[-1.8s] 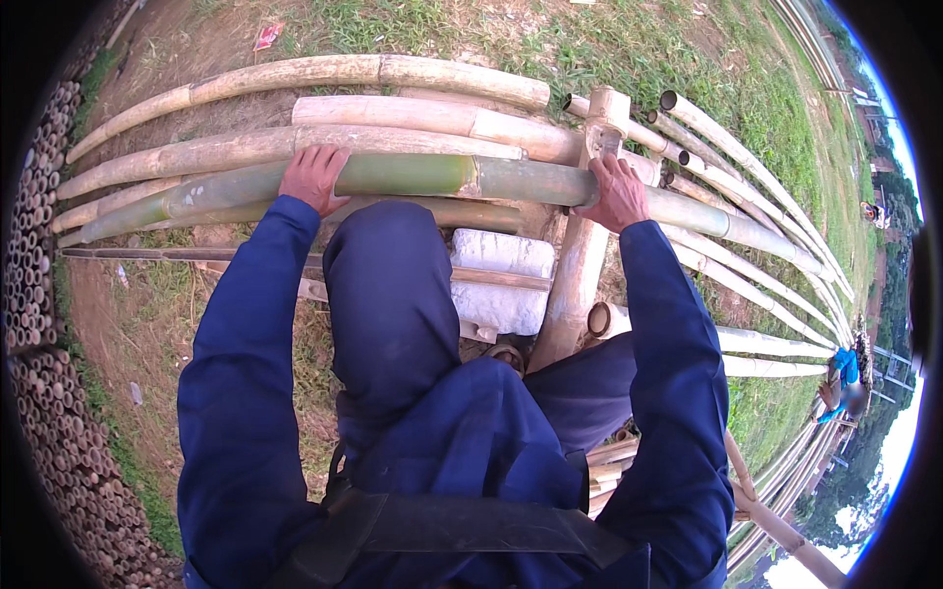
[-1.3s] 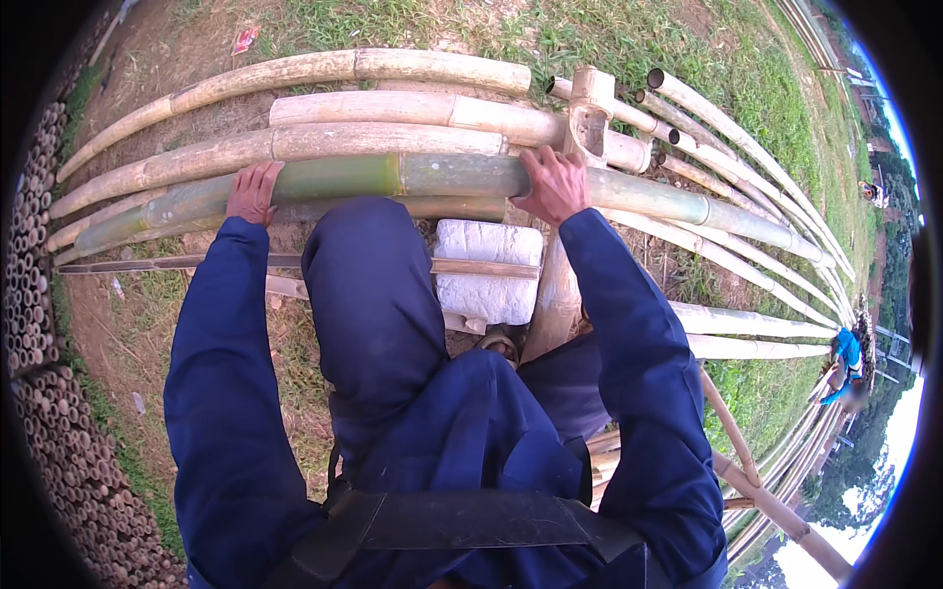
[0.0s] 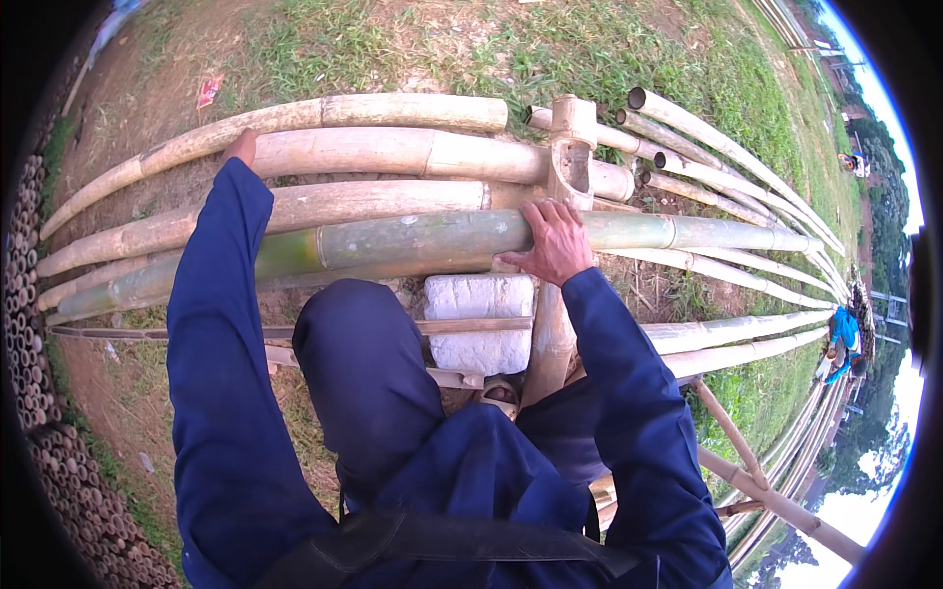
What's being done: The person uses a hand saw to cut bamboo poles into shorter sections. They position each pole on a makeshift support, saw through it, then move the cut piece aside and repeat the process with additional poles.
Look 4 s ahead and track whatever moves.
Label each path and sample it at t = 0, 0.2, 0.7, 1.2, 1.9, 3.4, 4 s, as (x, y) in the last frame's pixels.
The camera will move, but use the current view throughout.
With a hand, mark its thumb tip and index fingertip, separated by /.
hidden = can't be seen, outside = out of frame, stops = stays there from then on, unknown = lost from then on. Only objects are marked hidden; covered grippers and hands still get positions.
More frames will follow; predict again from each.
long green bamboo pole: (471, 233) (472, 231) (483, 217) (463, 220) (442, 233) (491, 215) (491, 215)
thin split bamboo strip: (277, 333) (277, 333) (277, 333) (277, 333) (277, 333) (241, 272) (268, 242)
left hand: (258, 137)/(246, 143) (255, 148)/(237, 141) (320, 251)/(305, 210) (315, 257)/(300, 222) (294, 278)/(277, 231) (263, 223)/(259, 226) (333, 202)/(341, 201)
right hand: (503, 256)/(524, 208) (499, 257)/(523, 210) (519, 248)/(527, 202) (533, 248)/(533, 208) (486, 269)/(489, 215) (579, 252)/(570, 222) (649, 245)/(645, 217)

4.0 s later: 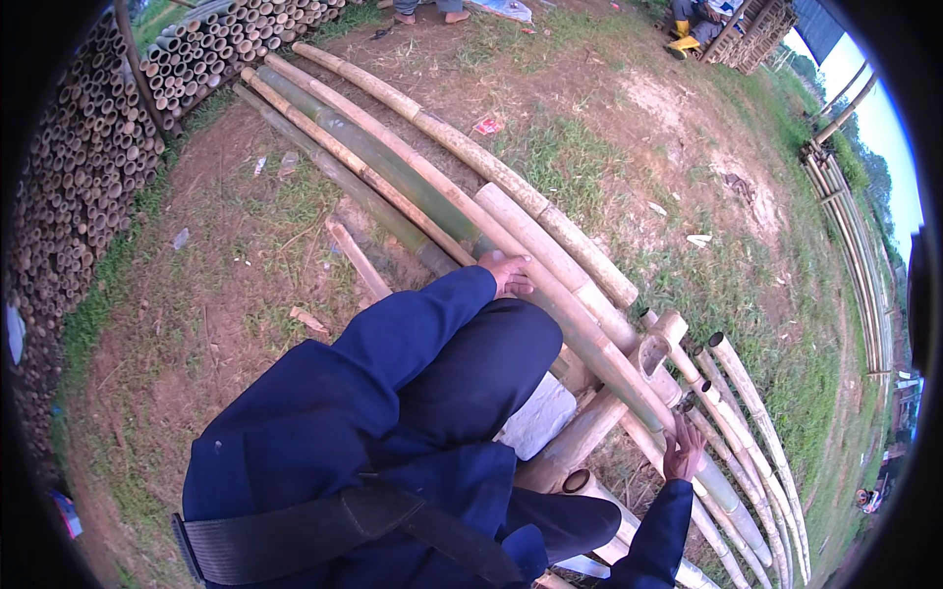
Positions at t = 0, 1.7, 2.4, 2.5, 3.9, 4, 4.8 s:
long green bamboo pole: (597, 361) (597, 361) (597, 361) (597, 361) (597, 361) (597, 361) (626, 389)
thin split bamboo strip: (494, 236) (504, 232) (532, 272) (557, 290) (434, 215) (432, 217) (535, 291)
left hand: (529, 259)/(527, 264) (523, 245)/(527, 255) (532, 282)/(516, 290) (555, 298)/(545, 282) (473, 285)/(498, 261) (472, 285)/(499, 260) (565, 364)/(603, 332)
right hand: (668, 438)/(678, 415) (682, 428)/(691, 408) (649, 418)/(657, 398) (648, 416)/(656, 396) (594, 383)/(610, 358) (594, 384)/(608, 360) (582, 364)/(596, 347)

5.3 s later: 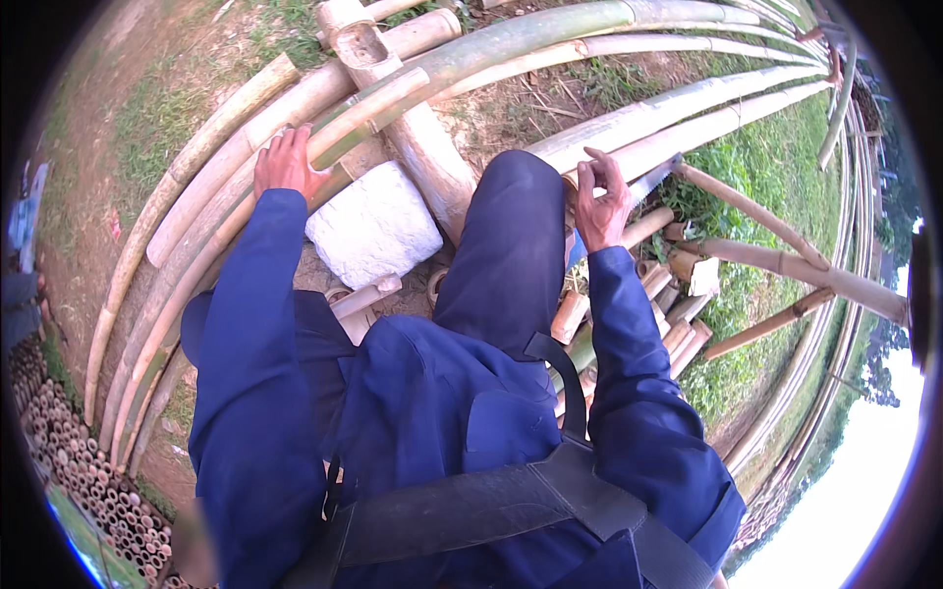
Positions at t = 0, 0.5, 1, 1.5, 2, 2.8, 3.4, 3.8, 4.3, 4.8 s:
long green bamboo pole: (361, 110) (375, 96) (373, 93) (372, 96) (372, 106) (353, 134) (350, 142) (355, 138) (364, 140) (358, 148)
thin split bamboo strip: (221, 239) (227, 230) (225, 231) (216, 239) (213, 246) (191, 287) (213, 296) (206, 336) (204, 348) (197, 376)
hand saw with orange handle: (641, 188) (604, 230) (605, 220) (654, 273) (493, 93) (384, 151) (371, 157) (349, 174) (410, 132) (636, 131)
left hand: (324, 170)/(309, 127) (332, 164)/(316, 121) (333, 161)/(317, 120) (329, 163)/(313, 117) (329, 165)/(313, 123) (288, 211)/(269, 167) (297, 213)/(275, 171) (306, 203)/(291, 163) (312, 209)/(291, 166) (302, 220)/(289, 165)
right hand: (574, 170)/(578, 154) (530, 286)/(530, 274) (520, 267)/(527, 259) (614, 316)/(617, 317) (527, 170)/(537, 168) (449, 217)/(452, 201) (437, 222)/(440, 209) (451, 210)/(450, 196) (493, 192)/(497, 193) (609, 183)/(625, 174)

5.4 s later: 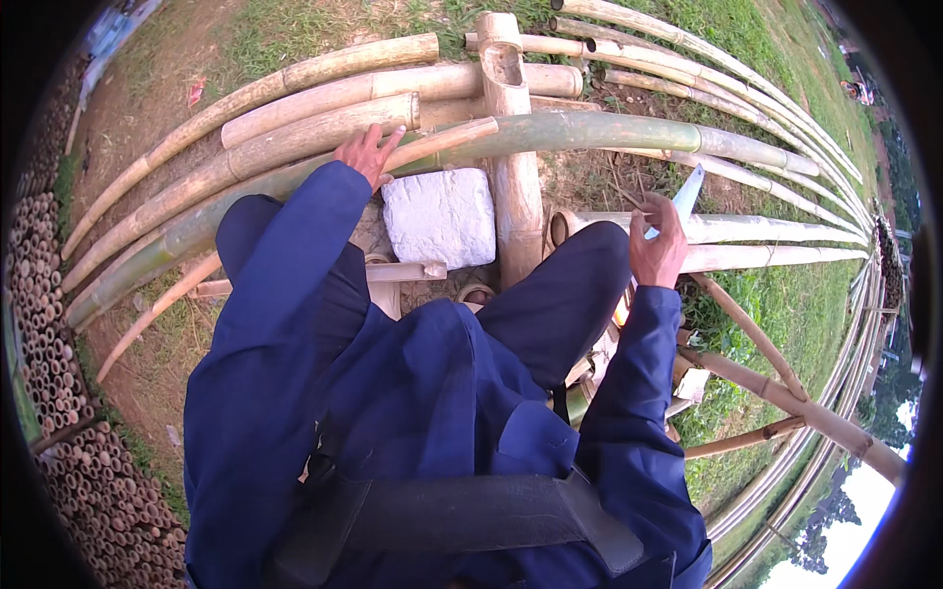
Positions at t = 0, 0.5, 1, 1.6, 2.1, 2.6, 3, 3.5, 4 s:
long green bamboo pole: (464, 147) (464, 147) (464, 147) (464, 147) (464, 147) (464, 147) (464, 147) (475, 151) (481, 132)
thin split bamboo strip: (209, 265) (222, 254) (213, 224) (224, 195) (224, 195) (225, 198) (236, 203) (286, 183) (276, 176)
hand saw with orange handle: (678, 206) (647, 219) (647, 219) (647, 219) (647, 219) (647, 219) (647, 219) (657, 217) (672, 241)
left hand: (386, 181)/(404, 130) (398, 167)/(421, 140) (386, 154)/(410, 135) (429, 152)/(415, 132) (431, 149)/(415, 128) (427, 147)/(409, 122) (420, 164)/(414, 129) (412, 177)/(407, 133) (417, 175)/(407, 123)
right hand: (627, 220)/(636, 203) (441, 163)/(442, 144) (438, 147)/(438, 135) (451, 141)/(456, 131) (454, 139)/(458, 126) (452, 135)/(450, 116) (446, 158)/(442, 133) (634, 245)/(642, 232) (592, 310)/(615, 296)

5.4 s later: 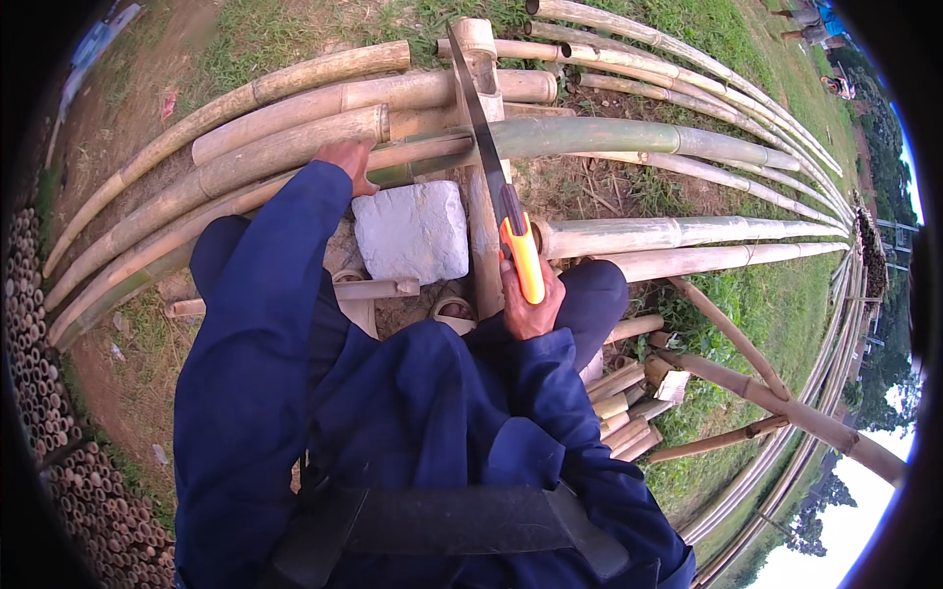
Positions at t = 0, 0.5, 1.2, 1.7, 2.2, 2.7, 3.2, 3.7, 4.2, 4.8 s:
thin split bamboo strip: (258, 194) (253, 197) (249, 196) (252, 198) (257, 195) (220, 175) hidden hidden hidden hidden
hand saw with orange handle: (498, 180) (474, 193) (486, 206) (498, 247) (493, 224) (479, 157) (472, 151) (463, 162) (455, 161) (485, 243)
left hand: (373, 188)/(365, 151) (363, 189)/(359, 148) (361, 191)/(356, 150) (365, 191)/(360, 147) (365, 193)/(359, 149) (353, 140)/(338, 115) (374, 184)/(371, 143) (365, 187)/(362, 151) stops
right hand: (506, 261)/(511, 253) (479, 276)/(485, 265) (495, 299)/(498, 291) (502, 328)/(505, 306) (503, 307)/(506, 294) (487, 236)/(488, 234) (486, 235)/(491, 241) (478, 261)/(481, 252) (477, 257)/(481, 253) (500, 339)/(506, 324)

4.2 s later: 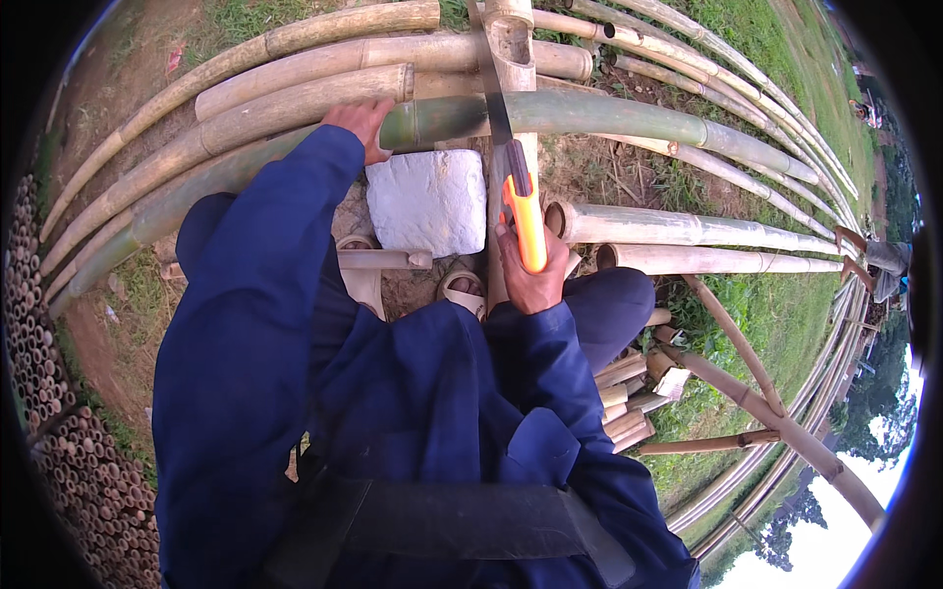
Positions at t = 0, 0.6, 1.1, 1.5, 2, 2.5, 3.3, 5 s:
hand saw with orange handle: (504, 140) (519, 233) (522, 242) (512, 180) (513, 183) (516, 214) (510, 139) (515, 209)
right hand: (503, 241)/(507, 237) (518, 329)/(524, 313) (519, 341)/(526, 321) (512, 281)/(515, 273) (512, 282)/(515, 277) (515, 312)/(521, 297) (500, 240)/(506, 238) (513, 298)/(515, 291)

